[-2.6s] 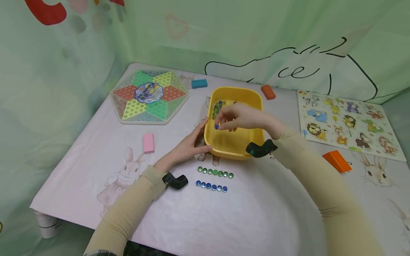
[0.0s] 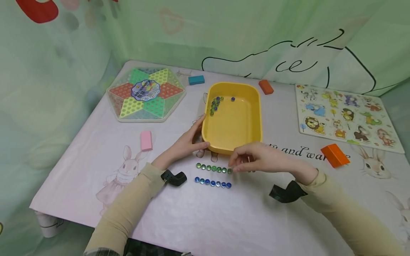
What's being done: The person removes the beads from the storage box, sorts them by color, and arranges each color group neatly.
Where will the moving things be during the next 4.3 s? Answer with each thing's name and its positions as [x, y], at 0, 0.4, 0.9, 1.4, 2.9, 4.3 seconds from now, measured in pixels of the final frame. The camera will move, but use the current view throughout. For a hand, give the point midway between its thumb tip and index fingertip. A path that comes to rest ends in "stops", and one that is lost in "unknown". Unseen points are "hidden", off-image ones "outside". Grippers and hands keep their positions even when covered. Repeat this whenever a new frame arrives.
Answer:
green glass bead: [212, 114] [212, 114] [212, 114] [211, 115] [230, 144] [235, 172]
right hand: [242, 169] [233, 125] [227, 111] [221, 114] [241, 144] [244, 174]

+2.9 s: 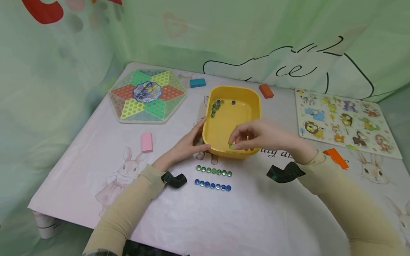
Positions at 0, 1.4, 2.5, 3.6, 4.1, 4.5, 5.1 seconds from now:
green glass bead: [231, 146] [235, 175] stops
green glass bead: [213, 112] [213, 112] [213, 112] [213, 112] [213, 114] [214, 117] [227, 128]
right hand: [242, 146] [244, 176] [235, 156] [221, 117] [222, 118] [222, 122] [238, 129]

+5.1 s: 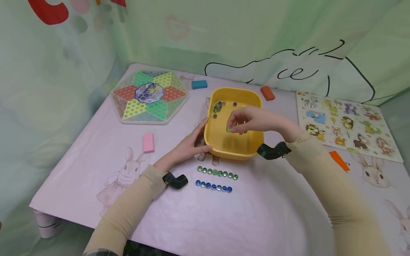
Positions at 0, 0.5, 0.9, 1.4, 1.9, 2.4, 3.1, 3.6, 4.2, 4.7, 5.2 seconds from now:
green glass bead: [229, 129] [242, 157] [247, 179] [242, 177] stops
blue glass bead: [215, 116] [215, 116] [215, 116] [215, 116] [215, 116] [215, 116] [215, 116] [215, 116] [213, 115] [221, 124] [232, 130]
right hand: [240, 131] [252, 159] [257, 180] [252, 179] [251, 179] [260, 175] [237, 117] [228, 112] [223, 116] [230, 121] [242, 130]

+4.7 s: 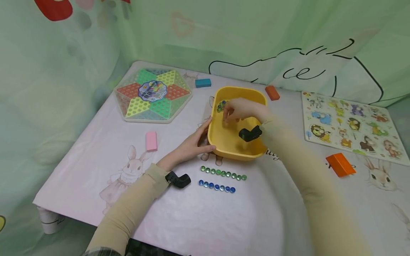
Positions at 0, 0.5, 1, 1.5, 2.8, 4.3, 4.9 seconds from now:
blue glass bead: [226, 124] [237, 130] [248, 163] [244, 186] [238, 191] stops
green glass bead: hidden hidden hidden hidden [220, 108] [220, 112] [218, 132]
right hand: [235, 121] [247, 130] [257, 165] [253, 187] [254, 185] [231, 114] [229, 134]

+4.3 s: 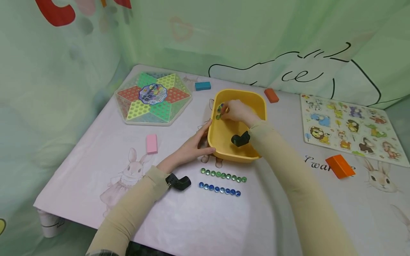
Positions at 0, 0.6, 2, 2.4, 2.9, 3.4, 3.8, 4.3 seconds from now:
green glass bead: [219, 114] [218, 134] [258, 178] [253, 180] [249, 179] stops
right hand: [231, 116] [228, 136] [269, 178] [262, 181] [259, 181] [269, 176] [245, 133] [230, 119]

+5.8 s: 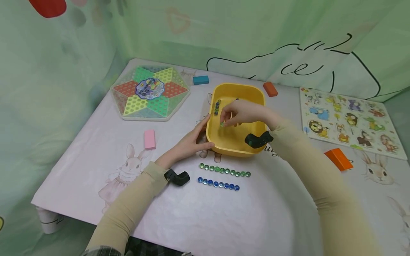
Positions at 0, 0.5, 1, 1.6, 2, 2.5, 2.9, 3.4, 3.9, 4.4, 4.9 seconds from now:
green glass bead: [222, 124] [245, 147] [265, 173] [258, 174] [255, 175] stops
blue glass bead: [216, 114] [216, 114] [216, 114] [216, 114] [216, 114] [216, 114] [216, 114] [216, 114] [216, 114] [216, 115] [220, 123]
right hand: [233, 124] [254, 148] [275, 173] [266, 175] [264, 176] [264, 176] [271, 171] [241, 120] [229, 110] [226, 115] [229, 121]

